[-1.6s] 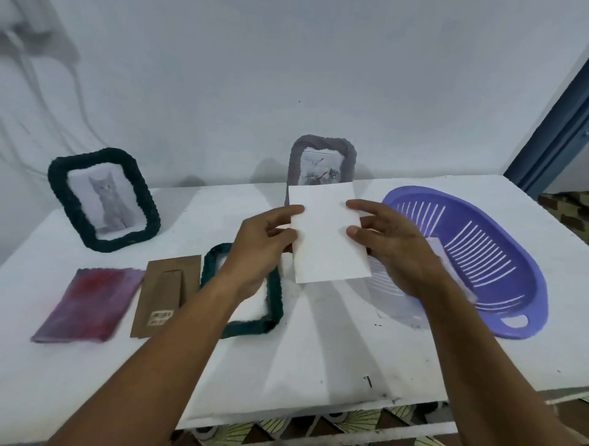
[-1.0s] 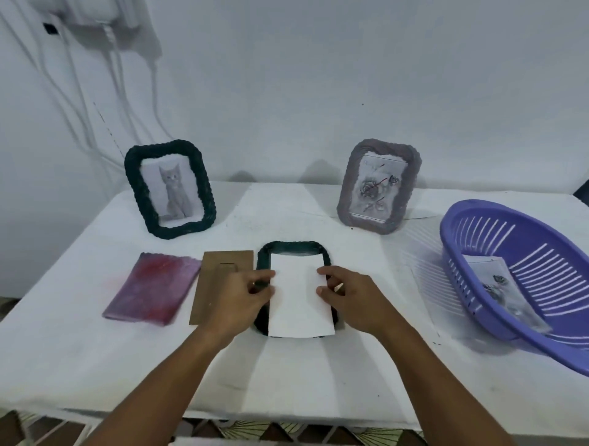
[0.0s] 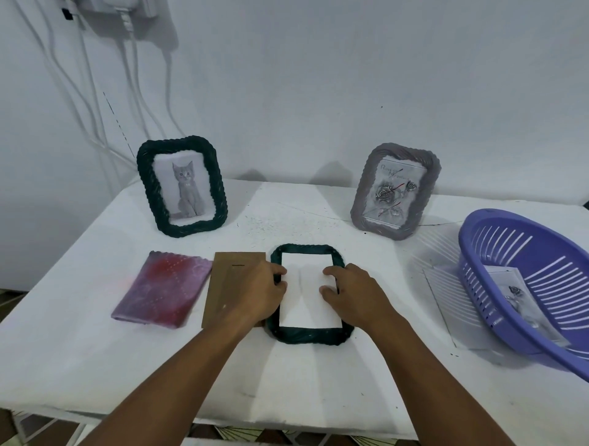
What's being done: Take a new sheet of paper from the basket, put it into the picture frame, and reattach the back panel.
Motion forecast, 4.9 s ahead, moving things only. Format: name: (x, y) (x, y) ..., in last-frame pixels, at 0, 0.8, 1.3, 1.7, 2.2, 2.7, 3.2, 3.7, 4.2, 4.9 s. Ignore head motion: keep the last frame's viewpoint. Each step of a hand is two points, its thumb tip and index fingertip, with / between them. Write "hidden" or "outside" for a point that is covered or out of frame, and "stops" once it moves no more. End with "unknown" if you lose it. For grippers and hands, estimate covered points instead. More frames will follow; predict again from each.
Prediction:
brown cardboard back panel: (228, 281) (228, 281) (228, 281) (238, 287) (237, 286) (284, 283) (312, 287) stops
left hand: (284, 276)/(285, 262) (289, 281)/(288, 266) (252, 292)/(238, 277) (258, 309)/(217, 301) (250, 305)/(220, 302) (298, 301)/(267, 294) (330, 306)/(301, 302) (325, 306)/(297, 303) (326, 307)/(298, 304) (330, 307)/(294, 303)
right hand: (322, 281)/(323, 263) (342, 276)/(342, 261) (354, 289)/(353, 274) (351, 289)/(351, 276) (352, 289)/(351, 277) stops

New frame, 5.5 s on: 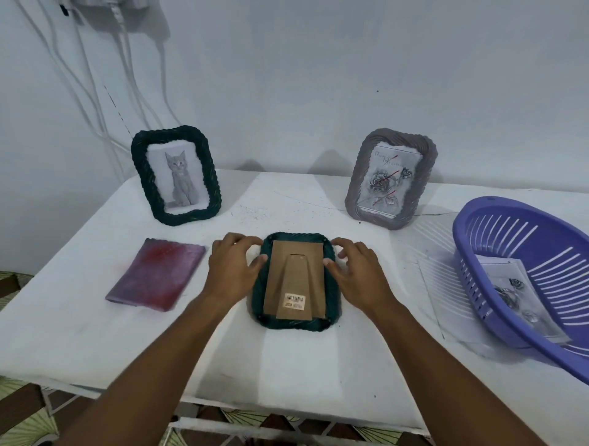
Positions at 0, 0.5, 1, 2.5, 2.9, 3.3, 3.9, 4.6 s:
left hand: (262, 252)/(260, 240) (278, 252)/(273, 228) (279, 254)/(276, 232) (266, 308)/(272, 293) (265, 318)/(270, 302) (266, 319)/(267, 306) (268, 313)/(268, 306) (287, 275)/(294, 267)
right hand: (326, 258)/(330, 241) (313, 255)/(319, 232) (313, 255)/(320, 229) (318, 292)/(314, 276) (323, 318)/(315, 293) (322, 323)/(319, 306) (322, 316)/(321, 309) (331, 270)/(335, 260)

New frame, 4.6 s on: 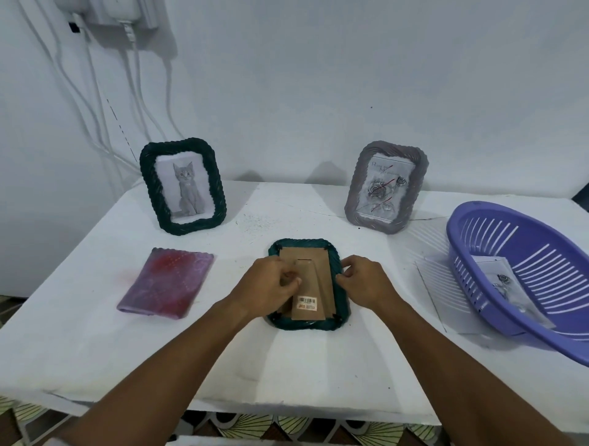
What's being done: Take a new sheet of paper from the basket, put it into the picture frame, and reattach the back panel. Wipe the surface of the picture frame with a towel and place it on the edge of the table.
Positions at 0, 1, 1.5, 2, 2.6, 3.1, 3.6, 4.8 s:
brown cardboard back panel: (306, 282) (256, 270) hidden hidden hidden hidden hidden hidden
dark green picture frame: (307, 283) (262, 265) (276, 281) (280, 287) stops
pink-purple towel: (168, 282) (168, 282) (168, 282) (168, 282) (168, 282) (160, 276) (173, 258) (194, 268)
left hand: (299, 278)/(304, 270) (268, 225)/(260, 204) (240, 264)/(254, 251) (253, 274)/(259, 259) (228, 270)/(230, 263) (197, 286)/(186, 270) (182, 237)/(175, 258) (187, 249)/(169, 220)
right hand: (338, 273)/(340, 263) (310, 237)/(293, 229) (313, 266)/(312, 255) (315, 282)/(317, 266) (315, 280)/(318, 262) (315, 277)/(316, 265) (308, 267)/(310, 255) (219, 252)/(210, 240)

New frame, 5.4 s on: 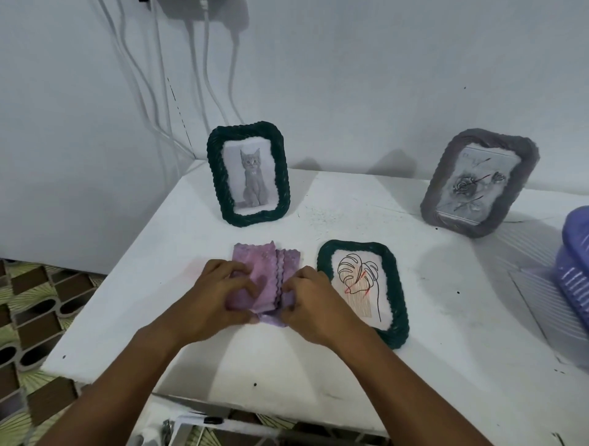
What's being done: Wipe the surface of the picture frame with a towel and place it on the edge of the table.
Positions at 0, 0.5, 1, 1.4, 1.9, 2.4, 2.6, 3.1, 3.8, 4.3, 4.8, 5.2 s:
pink-purple towel: (264, 280) (242, 279) (224, 275) (223, 274) (256, 281) (259, 283) (250, 281) (254, 287) (260, 264) (376, 259) (378, 268) (376, 269)
left hand: (261, 325)/(261, 293) (204, 267)/(201, 281) (186, 272)/(192, 276) (194, 271)/(195, 280) (248, 295)/(264, 271) (259, 319)/(255, 300) (243, 310)/(235, 294) (234, 288)/(233, 281) (259, 244)/(268, 248) (327, 261)/(319, 227) (336, 293)/(331, 256) (331, 292)/(332, 256)
right hand: (263, 315)/(282, 309) (268, 288)/(275, 299) (249, 296)/(247, 297) (239, 307)/(236, 297) (274, 297)/(256, 296) (269, 270)/(279, 253) (261, 269)/(270, 245) (274, 268)/(278, 247) (285, 247)/(264, 247) (406, 252)/(375, 247) (374, 291)/(374, 274) (376, 279)/(373, 269)

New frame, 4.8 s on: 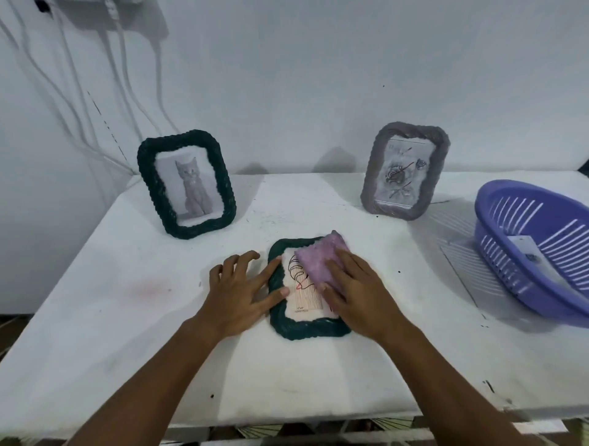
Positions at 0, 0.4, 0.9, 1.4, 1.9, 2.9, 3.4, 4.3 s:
pink-purple towel: (322, 260) (322, 261) (319, 258) (314, 262) (296, 264) (297, 266) (318, 253) (306, 255)
left hand: (285, 290)/(280, 255) (280, 290)/(282, 255) (279, 289)/(279, 253) (280, 290)/(280, 255) (281, 288)/(282, 257) (281, 291)/(282, 257) (280, 291)/(280, 255) (299, 245)/(290, 218)
right hand: (321, 282)/(323, 266) (321, 270)/(322, 262) (317, 292)/(315, 276) (325, 307)/(324, 280) (290, 286)/(292, 285) (289, 283)/(293, 294) (317, 269)/(314, 269) (319, 221)/(306, 229)

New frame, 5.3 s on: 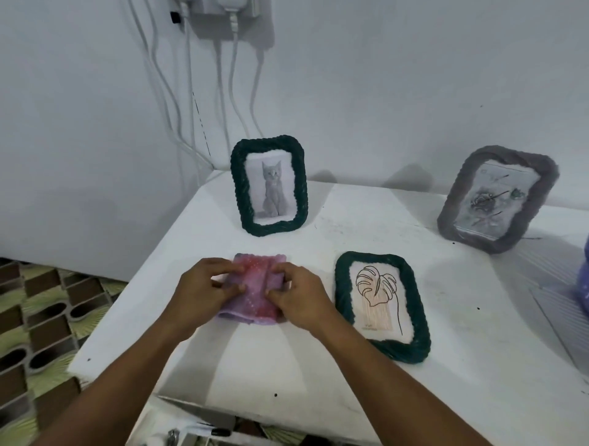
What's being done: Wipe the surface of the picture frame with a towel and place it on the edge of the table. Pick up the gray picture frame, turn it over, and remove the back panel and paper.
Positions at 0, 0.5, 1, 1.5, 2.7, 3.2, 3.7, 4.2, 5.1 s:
paper sheet with leaf print: (379, 301) (379, 301) (383, 299) (389, 287) (388, 146) (382, 172) (380, 181) (387, 178) (387, 178)
dark green picture frame: (380, 305) (380, 305) (380, 305) (381, 294) (383, 153) (378, 177) (376, 184) stops
left hand: (246, 288)/(246, 269) (239, 287)/(244, 272) (347, 288)/(348, 260) (356, 293)/(359, 251) (349, 171)/(355, 115) (341, 190)/(356, 141) (341, 198)/(352, 150) (375, 185)/(387, 179) (473, 191)/(472, 150)
right hand: (272, 290)/(269, 269) (269, 293)/(268, 269) (396, 279)/(396, 260) (408, 282)/(408, 263) (406, 166)/(426, 123) (399, 186)/(422, 150) (401, 196)/(423, 159) (452, 190)/(451, 183) (513, 198)/(538, 184)

